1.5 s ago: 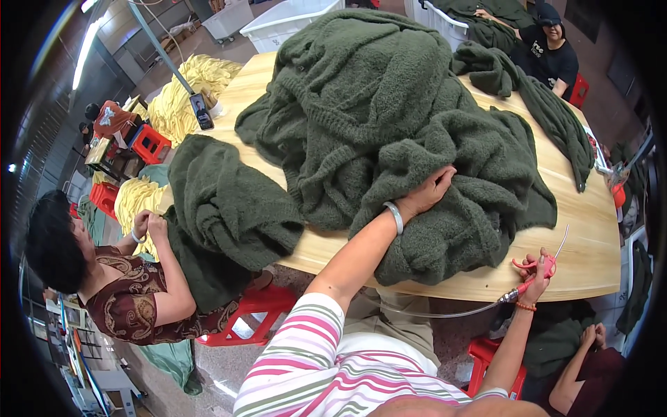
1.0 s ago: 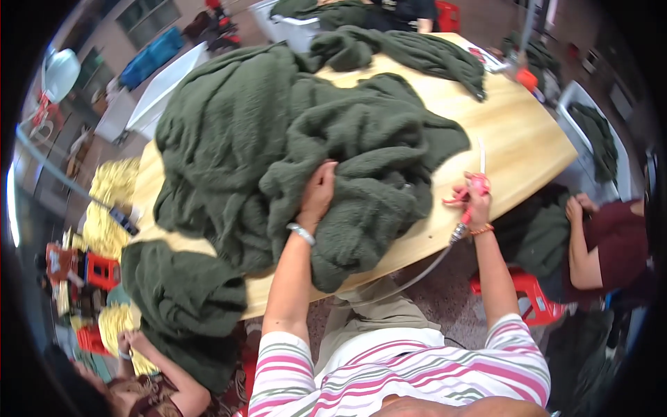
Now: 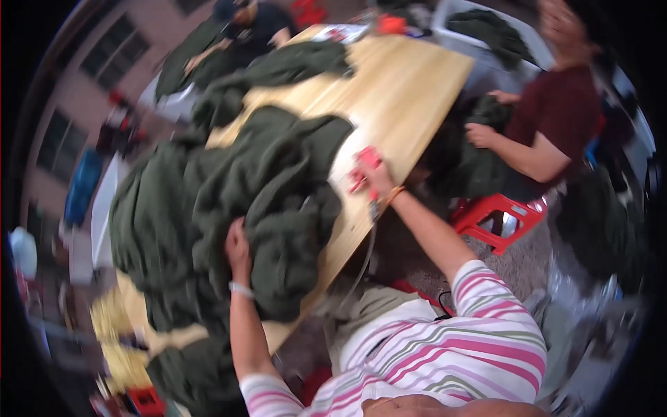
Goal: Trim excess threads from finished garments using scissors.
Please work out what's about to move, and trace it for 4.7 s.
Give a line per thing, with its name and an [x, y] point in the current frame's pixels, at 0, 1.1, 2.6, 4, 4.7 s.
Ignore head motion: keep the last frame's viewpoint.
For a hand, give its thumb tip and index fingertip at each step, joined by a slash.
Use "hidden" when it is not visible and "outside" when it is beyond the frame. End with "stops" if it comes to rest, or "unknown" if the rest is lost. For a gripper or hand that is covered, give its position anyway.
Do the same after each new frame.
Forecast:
red air blow gun: [367, 162] [293, 177] [266, 114] [296, 261] [286, 266]
dark green knit cardigan: [276, 224] [261, 236] [237, 240] [247, 246] [244, 241]
left hand: [238, 224]/[243, 217] [285, 275]/[265, 251] [228, 316]/[223, 306] [219, 252]/[225, 251] [221, 254]/[228, 253]
right hand: [358, 160]/[355, 155] [286, 200]/[278, 187] [266, 126]/[261, 116] [299, 273]/[294, 257] [289, 272]/[290, 259]

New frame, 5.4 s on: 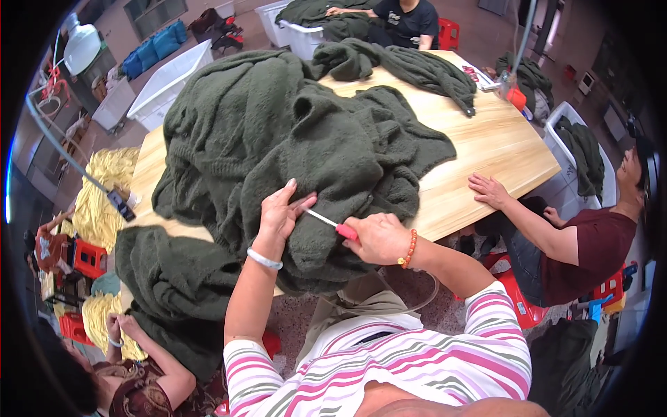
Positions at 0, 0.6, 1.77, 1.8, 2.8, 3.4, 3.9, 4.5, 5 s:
red air blow gun: [347, 231] [361, 214] [371, 240] [370, 243] [562, 172] [423, 233] [391, 259] [411, 257] [399, 278]
left hand: [290, 181]/[297, 185] [280, 179]/[290, 182] [298, 196]/[302, 198] [298, 195]/[303, 198] [262, 227]/[278, 221] [294, 219]/[300, 214] [302, 219]/[303, 214] [313, 243]/[315, 236] [323, 247]/[323, 253]
right hand: [348, 239]/[355, 229] [356, 227]/[361, 215] [369, 251]/[369, 234] [368, 253]/[368, 236] [552, 158]/[549, 165] [418, 247]/[412, 228] [395, 268]/[392, 255] [405, 267]/[405, 251] [399, 289]/[396, 275]

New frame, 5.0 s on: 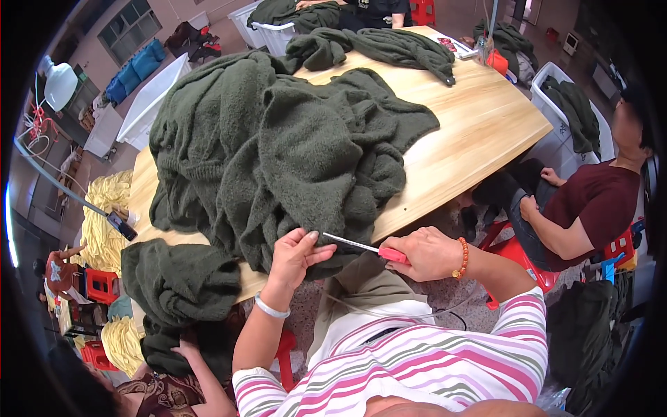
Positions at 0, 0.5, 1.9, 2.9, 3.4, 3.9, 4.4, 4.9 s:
red air blow gun: [392, 254] [390, 259] [415, 49] [452, 126] [463, 171] [444, 203] [545, 129] [529, 137]
dark green knit cardigan: [311, 172] [313, 167] [356, 143] [353, 172] [360, 168] [367, 157] [367, 145] [361, 156]
left hand: [312, 232]/[313, 238] [326, 202]/[324, 209] [278, 86]/[279, 73] [275, 236]/[265, 210] [341, 214]/[341, 207] [351, 204]/[346, 193] [338, 220]/[338, 211] [336, 214]/[338, 209]
right hand: [393, 266]/[389, 252] [392, 268]/[381, 249] [415, 57]/[417, 50] [443, 130]/[445, 123] [452, 176]/[449, 161] [434, 211]/[430, 190] [531, 123]/[532, 121] [519, 132]/[516, 134]

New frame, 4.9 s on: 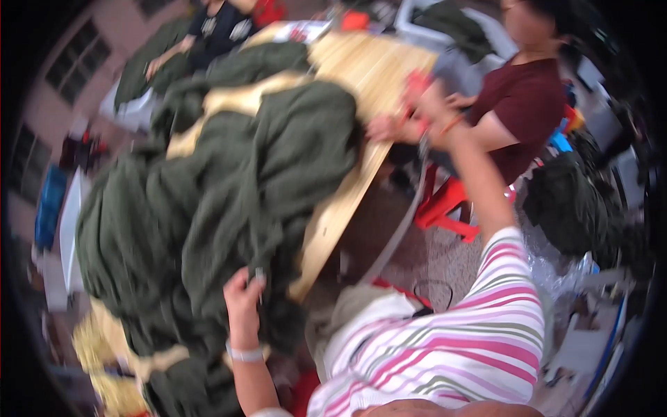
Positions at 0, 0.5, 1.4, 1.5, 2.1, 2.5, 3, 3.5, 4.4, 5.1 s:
red air blow gun: [417, 87] [355, 250] [357, 262] [357, 265] [344, 277] [282, 261] [298, 221] [343, 211] [344, 244] [347, 238]
dark green knit cardigan: [266, 193] [263, 200] [262, 207] [261, 207] [264, 203] [265, 203] [263, 198] [267, 196] [261, 194] [264, 189]
left hand: [263, 278]/[263, 271] [267, 265]/[265, 259] [271, 295]/[267, 289] [270, 293]/[267, 289] [274, 283]/[274, 281] [259, 281]/[260, 273] [244, 292]/[227, 277] [273, 250]/[270, 245] [274, 252]/[276, 249] [267, 236]/[267, 228]
right hand: [403, 89]/[402, 91] [358, 263]/[345, 248] [357, 272]/[344, 258] [357, 275]/[343, 260] [349, 286]/[337, 273] [290, 274]/[263, 257] [295, 238]/[294, 231] [340, 224]/[329, 216] [350, 260]/[341, 245] [349, 250]/[348, 237]

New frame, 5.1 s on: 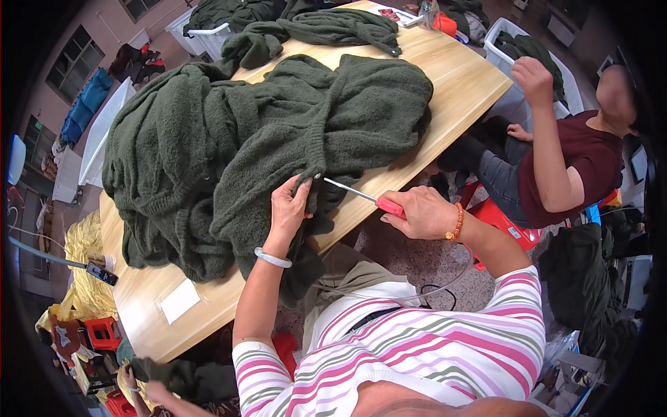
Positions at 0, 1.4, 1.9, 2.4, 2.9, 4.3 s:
red air blow gun: [390, 206] [381, 238] [432, 165] [420, 148] [411, 137] [390, 47]
dark green knit cardigan: [318, 141] [324, 143] [309, 144] [393, 105] [496, 140] [496, 140]
left hand: [312, 180]/[313, 174] [296, 231]/[295, 224] [232, 201]/[230, 194] [392, 167]/[401, 140] [318, 138]/[314, 121] [296, 151]/[305, 130]
right hand: [388, 218]/[390, 206] [381, 249]/[380, 236] [429, 180]/[420, 168] [415, 120]/[414, 110] [400, 141]/[397, 132] [381, 48]/[385, 46]

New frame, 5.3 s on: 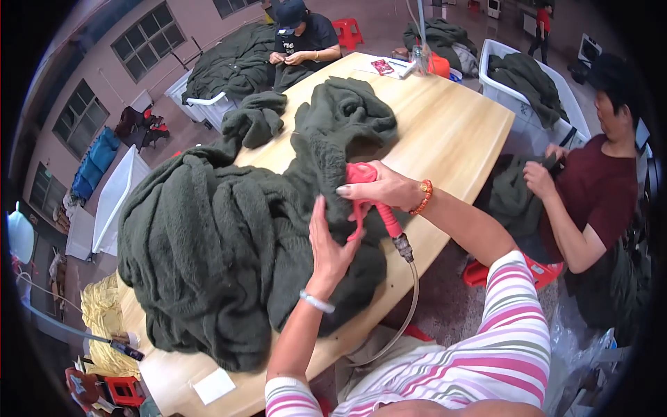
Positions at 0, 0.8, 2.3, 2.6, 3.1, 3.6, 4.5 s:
red air blow gun: [361, 177] [416, 299] [284, 211] [390, 217] [389, 269] [371, 225] [355, 325]
dark green knit cardigan: [339, 136] [352, 267] [345, 263] [338, 251] [338, 244] [322, 243] [322, 246]
left hand: [360, 232]/[325, 199] [267, 301]/[273, 283] [326, 356]/[322, 342] [355, 337]/[348, 318] [272, 329]/[277, 298] [251, 312]/[259, 296] [280, 310]/[274, 302]
right hand: [348, 191]/[343, 188] [408, 312]/[398, 307] [316, 208]/[311, 203] [405, 234]/[402, 224] [404, 286]/[396, 278] [377, 242]/[364, 219] [370, 331]/[355, 316]

